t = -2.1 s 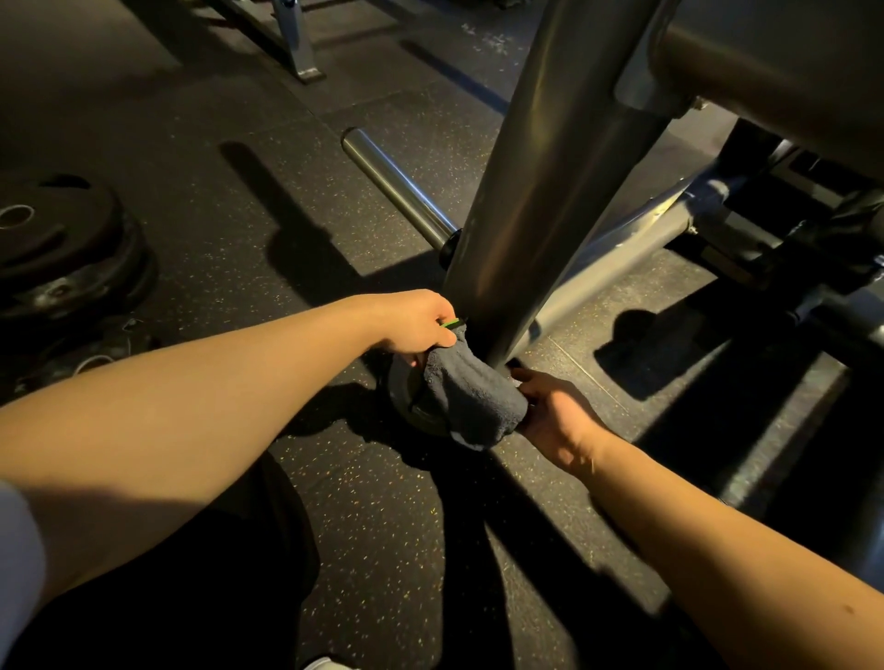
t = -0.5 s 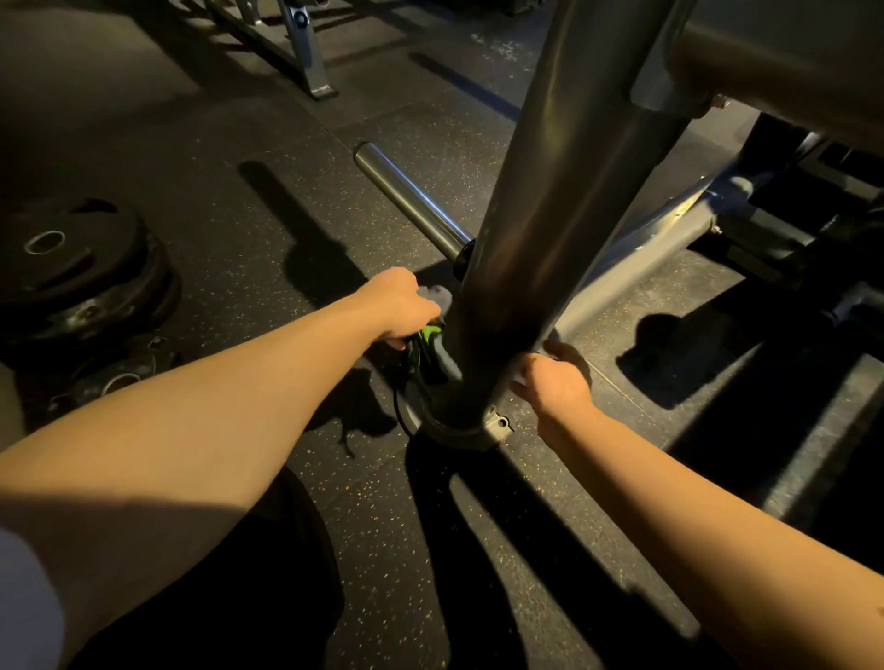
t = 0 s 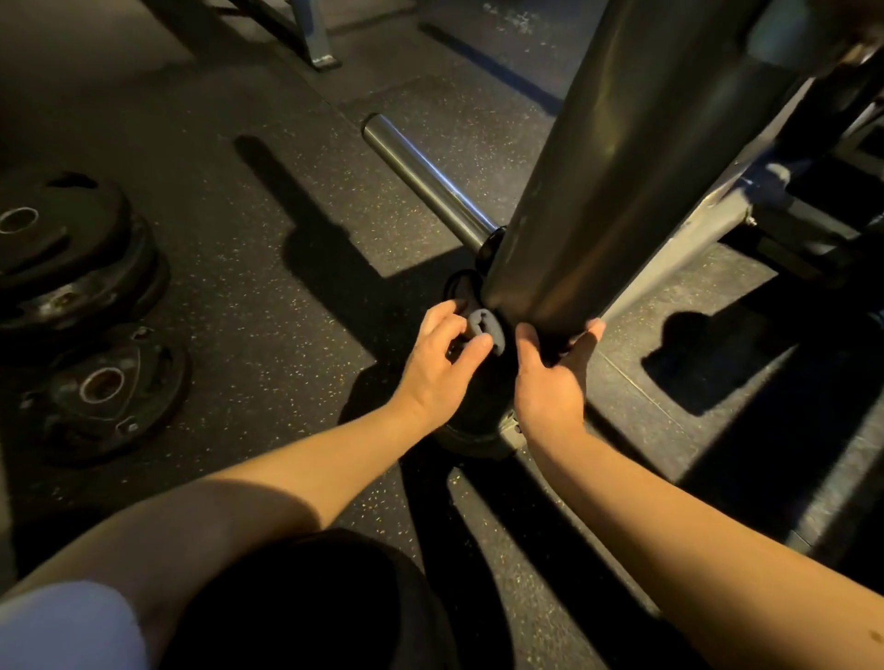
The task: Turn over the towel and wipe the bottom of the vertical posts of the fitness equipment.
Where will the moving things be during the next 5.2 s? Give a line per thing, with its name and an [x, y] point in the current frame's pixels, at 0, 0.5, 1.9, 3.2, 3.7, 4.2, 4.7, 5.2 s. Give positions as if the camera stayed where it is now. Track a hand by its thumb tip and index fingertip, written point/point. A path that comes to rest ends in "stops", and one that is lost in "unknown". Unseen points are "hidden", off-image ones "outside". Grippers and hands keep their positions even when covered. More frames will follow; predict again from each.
gray towel with green trim: [479, 329] [465, 334] [459, 330] [495, 246] [493, 264] [496, 263] [507, 220] [548, 146]
left hand: [483, 341]/[475, 344] [461, 338]/[475, 348] [457, 326]/[462, 330] [494, 253]/[494, 251] [483, 280]/[483, 268] [484, 275]/[485, 264] [504, 236]/[505, 231] [533, 131]/[555, 139]
right hand: [520, 324]/[596, 319] [504, 336]/[589, 336] [493, 346]/[579, 344] [604, 189]/[701, 196] [598, 186]/[692, 197] [593, 190]/[684, 204] [587, 196]/[679, 208] [579, 201]/[677, 213]

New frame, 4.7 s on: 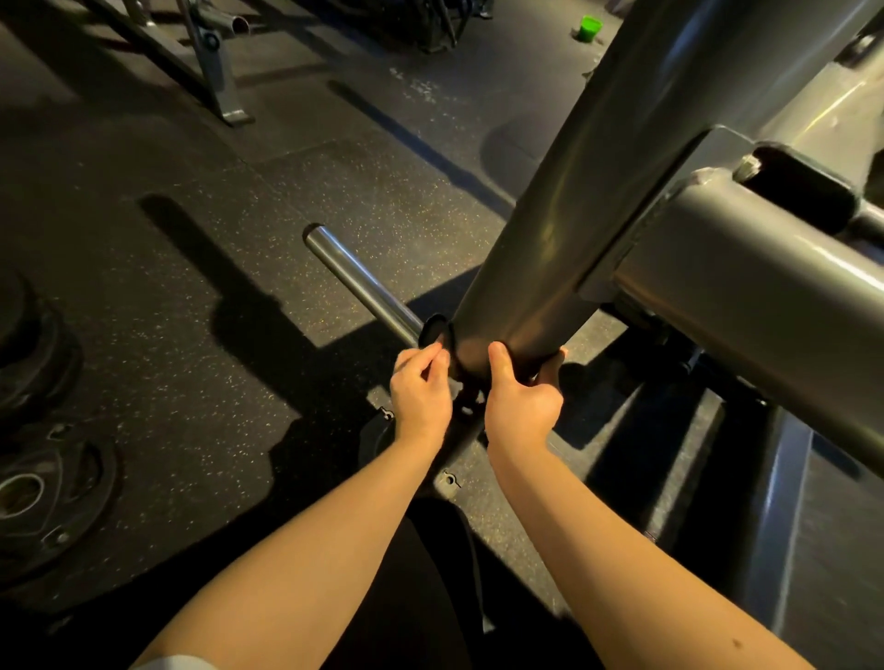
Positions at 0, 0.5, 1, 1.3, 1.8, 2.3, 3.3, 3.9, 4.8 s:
gray towel with green trim: [439, 343] [469, 306] [475, 295] [475, 294] [513, 244] [480, 323] [480, 307] outside [528, 198]
left hand: [438, 357]/[438, 349] [458, 294]/[474, 302] [464, 275]/[476, 271] [465, 275]/[480, 266] [496, 215]/[506, 221] [464, 295]/[473, 309] [450, 277]/[461, 287] outside [524, 175]/[517, 181]
right hand: [497, 343]/[555, 343] [492, 344]/[554, 345] [490, 343]/[552, 348] [489, 345]/[554, 350] [486, 344]/[547, 347] [488, 358]/[541, 346] [550, 360]/[577, 325] outside [684, 42]/[822, 66]

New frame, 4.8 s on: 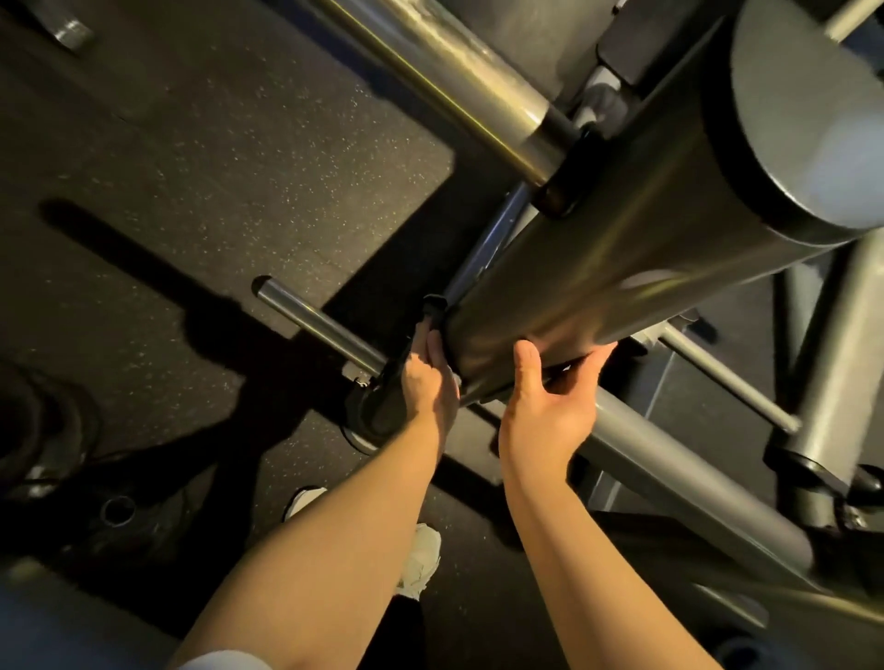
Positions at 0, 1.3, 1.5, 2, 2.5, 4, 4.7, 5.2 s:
gray towel with green trim: [442, 345] [495, 320] [568, 308] [627, 321] [701, 268] [583, 350] [552, 321] [757, 487]
left hand: [436, 334]/[433, 316] [472, 328]/[500, 285] [543, 282]/[544, 264] [632, 311]/[631, 295] [697, 283]/[697, 276] [568, 341]/[559, 334] [559, 333]/[551, 324] [710, 449]/[759, 448]
right hand: [524, 342]/[613, 334] [564, 362]/[593, 326] [612, 347]/[604, 323] [748, 266]/[821, 216] [763, 266]/[818, 202] [728, 274]/[765, 241] [723, 257]/[793, 238] [834, 473]/[751, 542]

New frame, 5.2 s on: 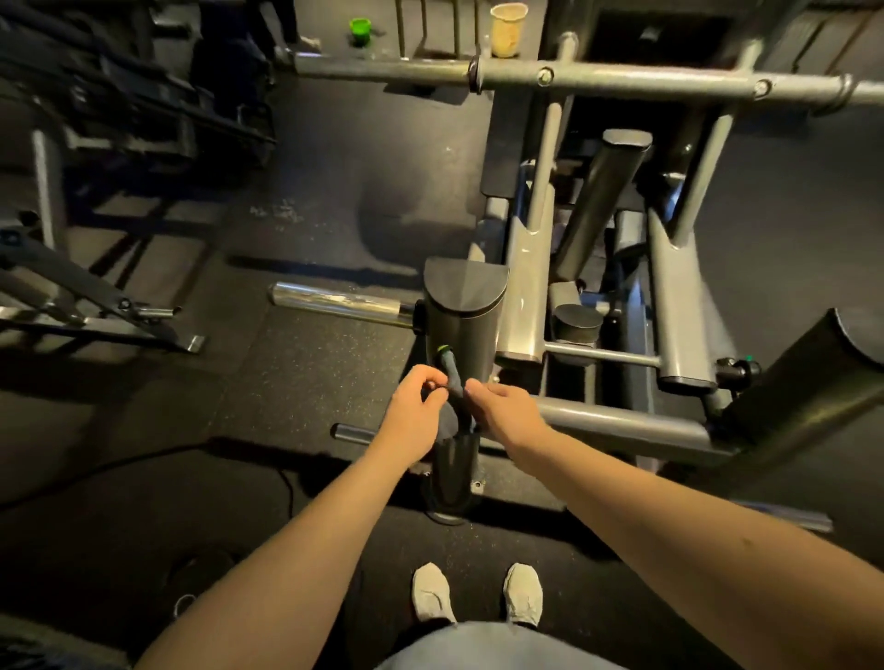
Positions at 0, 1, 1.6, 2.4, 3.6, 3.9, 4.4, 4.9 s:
gray towel with green trim: [452, 394] [465, 430] [351, 340] [358, 294] [370, 301] [276, 289] [388, 299] [334, 290]
left hand: [439, 390]/[447, 384] [436, 435]/[441, 399] [337, 347]/[342, 330] [298, 283]/[307, 278] [283, 289]/[287, 284] [282, 290]/[279, 281] [280, 288]/[283, 282] [282, 289]/[288, 283]
right hand: [463, 382]/[459, 408] [481, 414]/[483, 417] [359, 331]/[358, 336] [346, 298]/[359, 288] [376, 298]/[377, 301] [290, 282]/[286, 283] [377, 292]/[390, 295] [323, 297]/[335, 288]

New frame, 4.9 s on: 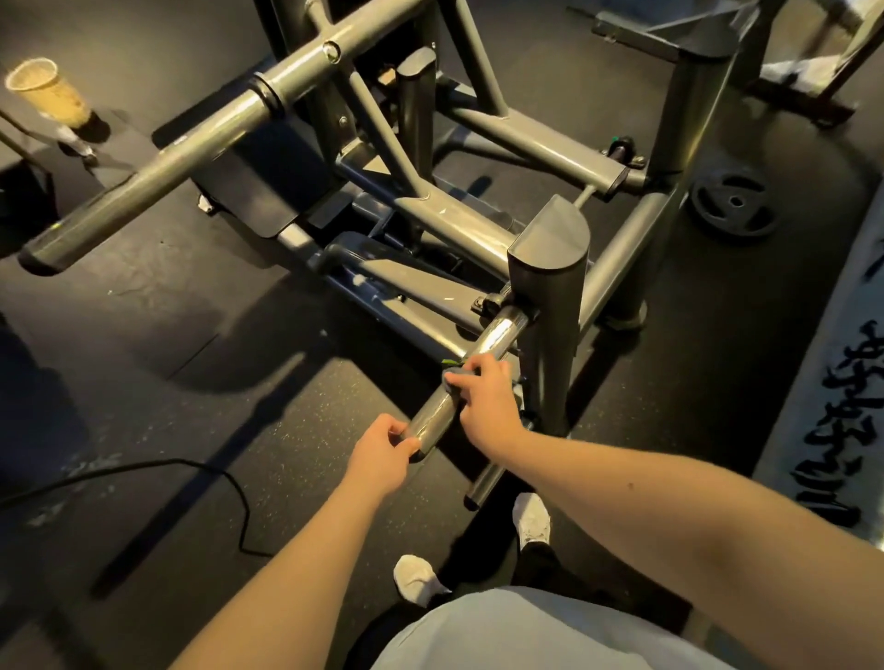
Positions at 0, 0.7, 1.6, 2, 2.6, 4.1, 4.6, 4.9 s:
gray towel with green trim: [457, 377] [435, 418] [470, 343] [458, 381] [501, 324] [490, 334] [461, 365] [473, 351]
left hand: [413, 440]/[407, 431] [411, 441]/[406, 428] [410, 445]/[410, 426] [411, 445]/[414, 416] [411, 442]/[415, 412] [409, 444]/[410, 418] [407, 442]/[409, 415] [407, 449]/[403, 422]
right hand: [458, 394]/[455, 375] [436, 428]/[431, 413] [469, 377]/[455, 351] [447, 423]/[445, 372] [502, 360]/[493, 321] [487, 372]/[474, 332] [465, 387]/[448, 356] [474, 385]/[458, 353]

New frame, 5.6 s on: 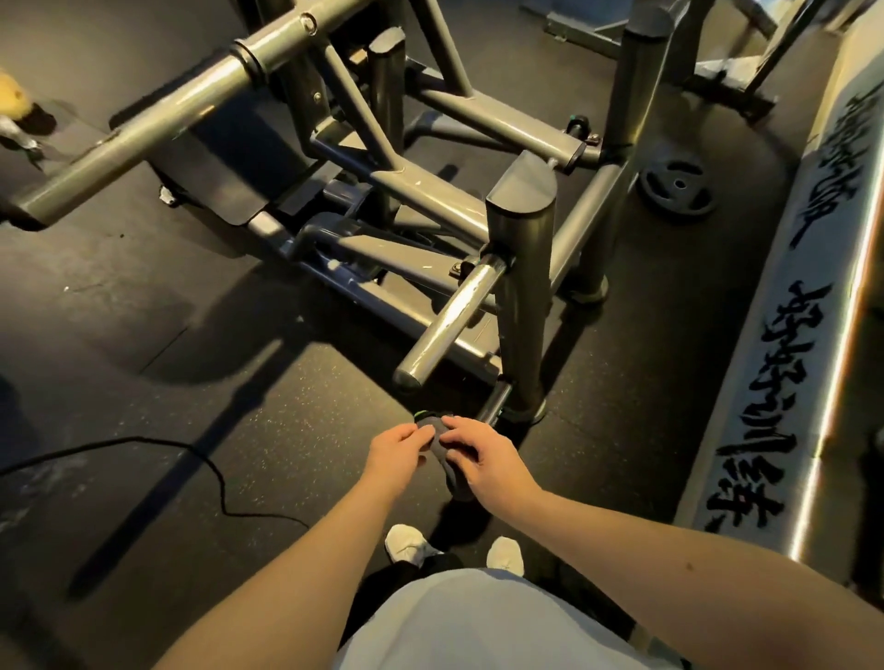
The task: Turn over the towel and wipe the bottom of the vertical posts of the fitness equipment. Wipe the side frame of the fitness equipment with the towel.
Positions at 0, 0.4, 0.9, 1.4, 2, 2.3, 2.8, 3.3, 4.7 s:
gray towel with green trim: [445, 449] [484, 466] [525, 477] [499, 459] [479, 418] [475, 423] [464, 436] [469, 470] [448, 316]
left hand: [428, 432]/[434, 435] [475, 445]/[475, 455] [531, 467]/[519, 464] [490, 456]/[491, 453] [459, 454]/[457, 451] [459, 458]/[459, 452] [458, 458]/[456, 455] [456, 459]/[462, 450] [450, 314]/[434, 313]
right hand: [453, 454]/[439, 435] [489, 483]/[497, 441] [534, 482]/[527, 458] [507, 461]/[505, 455] [480, 428]/[478, 427] [475, 431]/[472, 428] [465, 447]/[454, 439] [474, 471]/[471, 462] [473, 306]/[458, 307]

